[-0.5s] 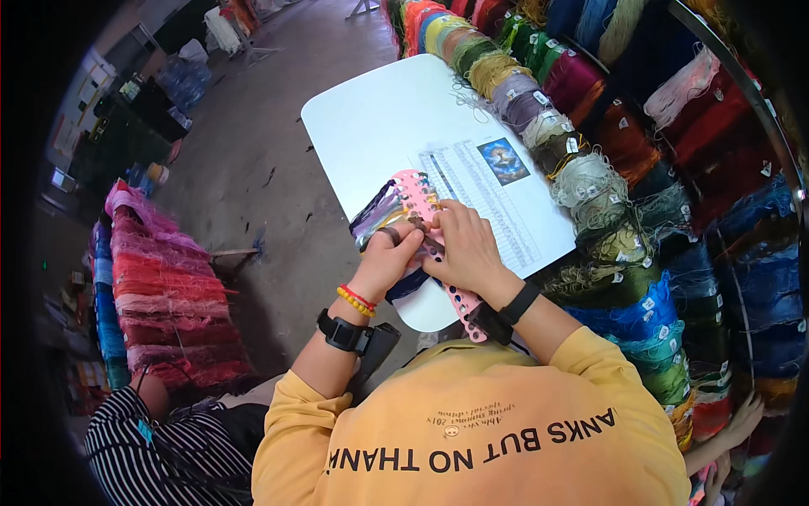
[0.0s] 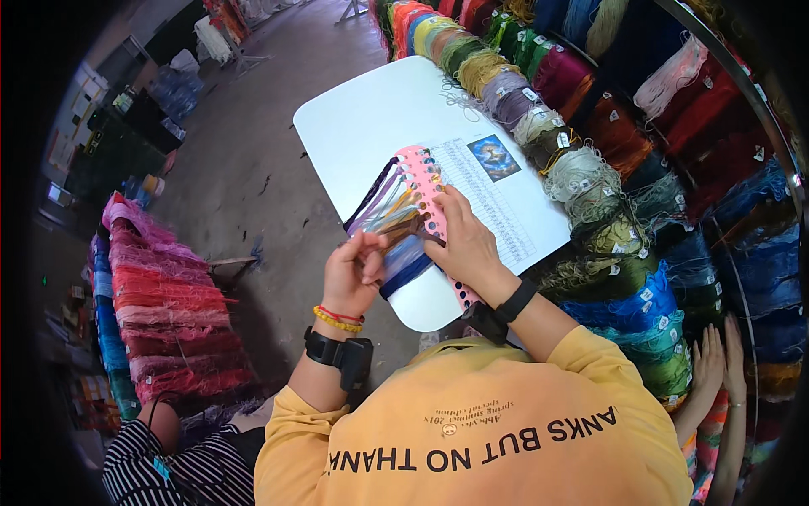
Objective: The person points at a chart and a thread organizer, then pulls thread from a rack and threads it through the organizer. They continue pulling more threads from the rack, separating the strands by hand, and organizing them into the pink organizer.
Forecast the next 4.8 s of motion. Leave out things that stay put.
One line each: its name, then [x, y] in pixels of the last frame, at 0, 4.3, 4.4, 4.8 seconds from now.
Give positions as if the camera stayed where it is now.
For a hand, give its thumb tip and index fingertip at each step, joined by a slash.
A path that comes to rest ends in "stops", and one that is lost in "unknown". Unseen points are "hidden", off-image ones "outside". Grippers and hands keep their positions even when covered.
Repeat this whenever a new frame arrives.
pink thread organizer with threads: [436, 225] [497, 244] stops
long brown thread bundle: hidden [617, 133] [628, 144] [659, 186]
right hand: [436, 240]/[446, 199] [555, 300]/[578, 258] [546, 307]/[540, 288] [617, 386]/[612, 396]

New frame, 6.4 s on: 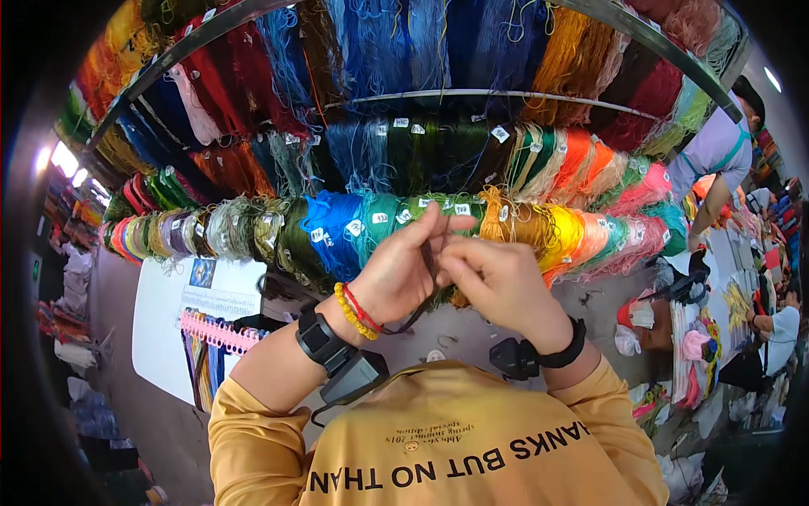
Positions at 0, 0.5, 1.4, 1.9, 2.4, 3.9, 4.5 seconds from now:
long brown thread bundle: [427, 272] [422, 220] [327, 150] [411, 175] [511, 210] [655, 100] [631, 91]
left hand: [429, 203]/[469, 226] [378, 119]/[426, 98] outside [457, 208]/[443, 136] [510, 226]/[527, 153] [662, 40]/[676, 50] [620, 34]/[629, 36]
right hand: [452, 262]/[452, 258] [431, 268]/[415, 273] [441, 290]/[427, 299] [441, 223]/[433, 161] [545, 214]/[531, 227] [677, 46]/[679, 51] [682, 46]/[688, 57]

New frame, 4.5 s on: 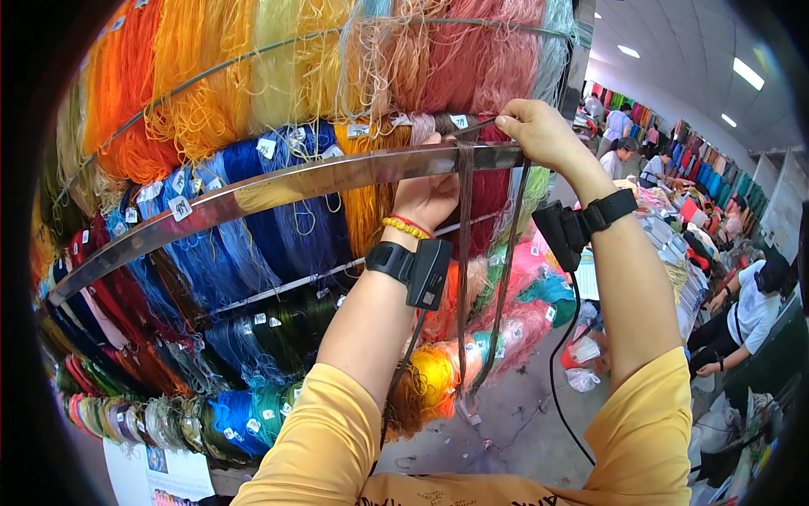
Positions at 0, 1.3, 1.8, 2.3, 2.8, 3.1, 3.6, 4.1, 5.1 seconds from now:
long brown thread bundle: [466, 190] [501, 207] [493, 219] [492, 230] [505, 218] [491, 233] stops
single blue thread strand: hidden hidden hidden hidden hidden hidden [327, 353] [314, 333] [332, 392]
left hand: [428, 145]/[437, 143] [436, 353]/[427, 341] [402, 421]/[400, 399] [384, 434]/[383, 415] [367, 452]/[368, 433] [322, 479]/[321, 457] outside outside outside
right hand: [499, 119]/[510, 125] [518, 141]/[524, 130] [481, 334]/[492, 325] [483, 326]/[491, 329] [528, 213]/[526, 219] [502, 282]/[503, 267] [346, 345]/[336, 334] [295, 296]/[302, 297] [439, 473]/[429, 451]

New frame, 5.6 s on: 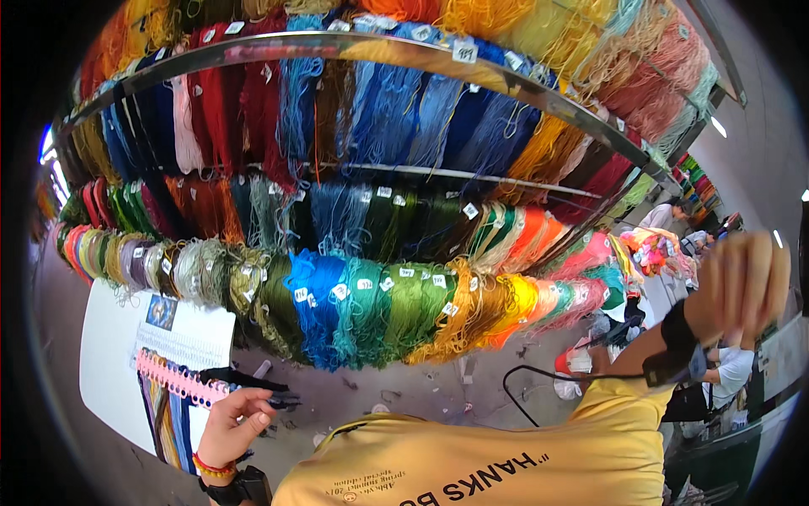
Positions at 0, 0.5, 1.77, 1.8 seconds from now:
single blue thread strand: [582, 162] [634, 74] [531, 95] [531, 94]
left hand: [267, 417]/[265, 397] [285, 410]/[284, 392] [289, 419]/[287, 403] [289, 419]/[287, 403]

